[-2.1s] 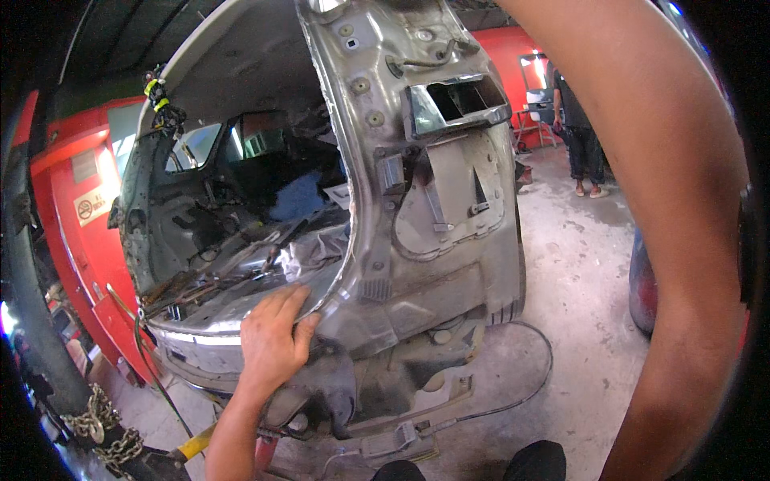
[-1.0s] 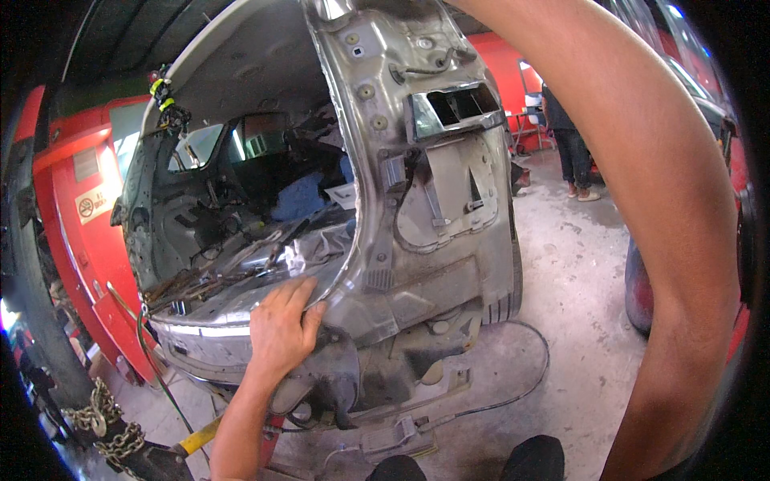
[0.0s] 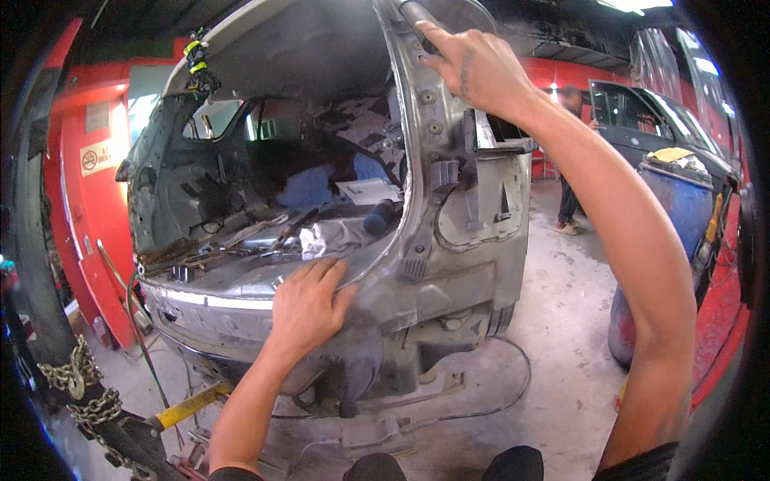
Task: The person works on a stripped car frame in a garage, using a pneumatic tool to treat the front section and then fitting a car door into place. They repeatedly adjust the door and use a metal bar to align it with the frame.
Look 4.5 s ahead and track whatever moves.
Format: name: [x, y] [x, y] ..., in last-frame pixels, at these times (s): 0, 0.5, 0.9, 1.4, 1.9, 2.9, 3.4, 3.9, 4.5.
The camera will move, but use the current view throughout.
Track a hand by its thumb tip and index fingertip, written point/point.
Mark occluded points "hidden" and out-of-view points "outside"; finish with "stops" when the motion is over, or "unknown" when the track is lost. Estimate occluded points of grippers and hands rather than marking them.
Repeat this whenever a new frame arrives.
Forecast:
left hand: [352, 288]/[343, 264] [351, 288]/[341, 264] [352, 288]/[340, 263] [351, 288]/[341, 265] [355, 293]/[340, 262] [345, 315]/[332, 279] outside unknown
right hand: [438, 59]/[431, 32] [431, 76]/[431, 41] [495, 80]/[499, 75] [485, 104]/[490, 111] [490, 101]/[488, 101] [487, 126]/[482, 121] [512, 133]/[509, 137] [515, 158]/[512, 150] outside

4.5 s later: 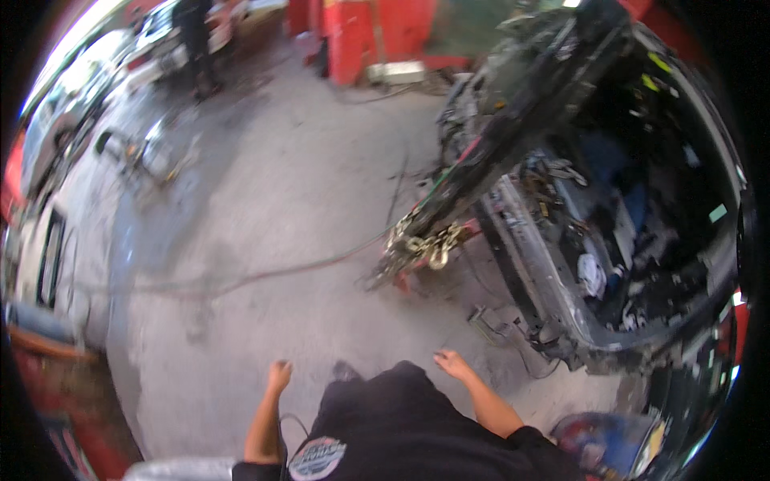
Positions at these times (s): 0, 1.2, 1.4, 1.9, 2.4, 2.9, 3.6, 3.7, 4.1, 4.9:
left hand: [292, 365]/[291, 366] [280, 206]/[282, 206] [276, 189]/[277, 192] [291, 175]/[291, 178] [311, 153]/[309, 159] [365, 158]/[367, 159] [387, 179]/[389, 177] [386, 186]/[388, 185] [383, 217]/[387, 221] [387, 229]/[392, 233]
right hand: [438, 359]/[438, 352] [323, 216]/[326, 206] [308, 210]/[308, 204] [309, 190]/[312, 183] [358, 150]/[362, 152] [493, 142]/[504, 152] [495, 135]/[500, 156] [494, 133]/[499, 154] [498, 137]/[505, 153] [496, 134]/[506, 144]

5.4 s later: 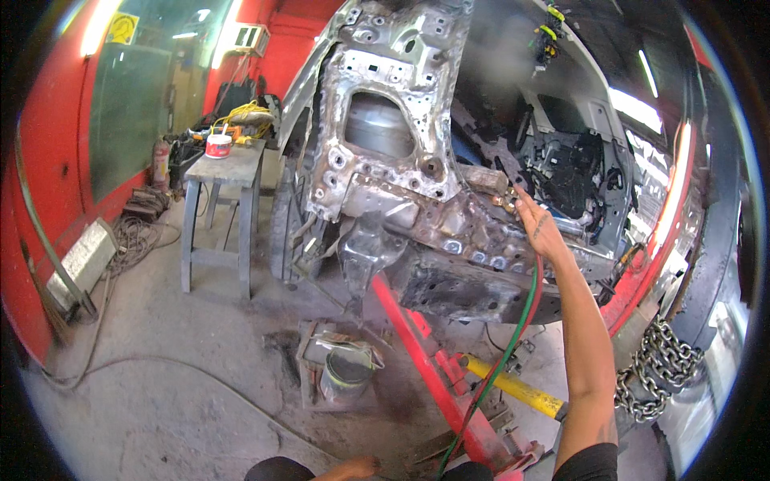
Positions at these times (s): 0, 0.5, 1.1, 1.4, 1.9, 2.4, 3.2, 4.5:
left hand: [379, 470]/[375, 463] [368, 468]/[369, 461] [317, 444]/[312, 436] [305, 447]/[296, 441] [296, 441]/[288, 438] [292, 438]/[285, 436] [297, 435]/[292, 437] [291, 432]/[285, 435]
right hand: [522, 202]/[520, 189] [518, 203]/[522, 193] [513, 203]/[517, 189] [508, 205]/[516, 190] stops

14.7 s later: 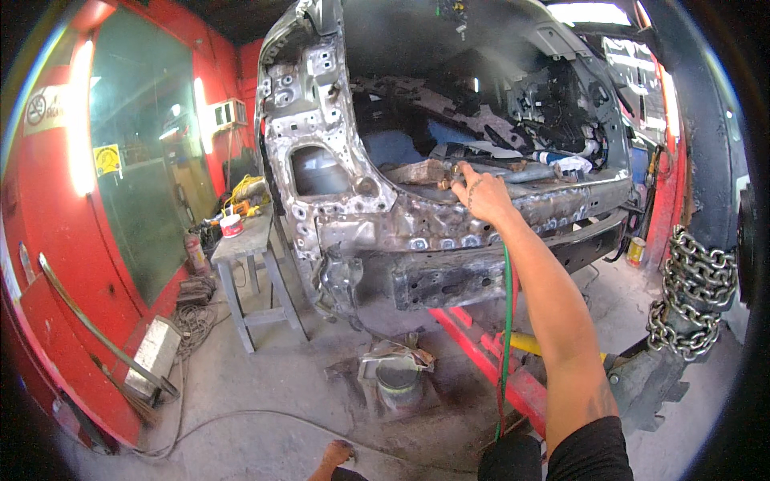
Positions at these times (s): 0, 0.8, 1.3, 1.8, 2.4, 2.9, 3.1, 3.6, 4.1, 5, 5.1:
left hand: [350, 448]/[351, 451] outside outside unknown
right hand: [457, 185]/[465, 168] [468, 210]/[475, 177] outside unknown

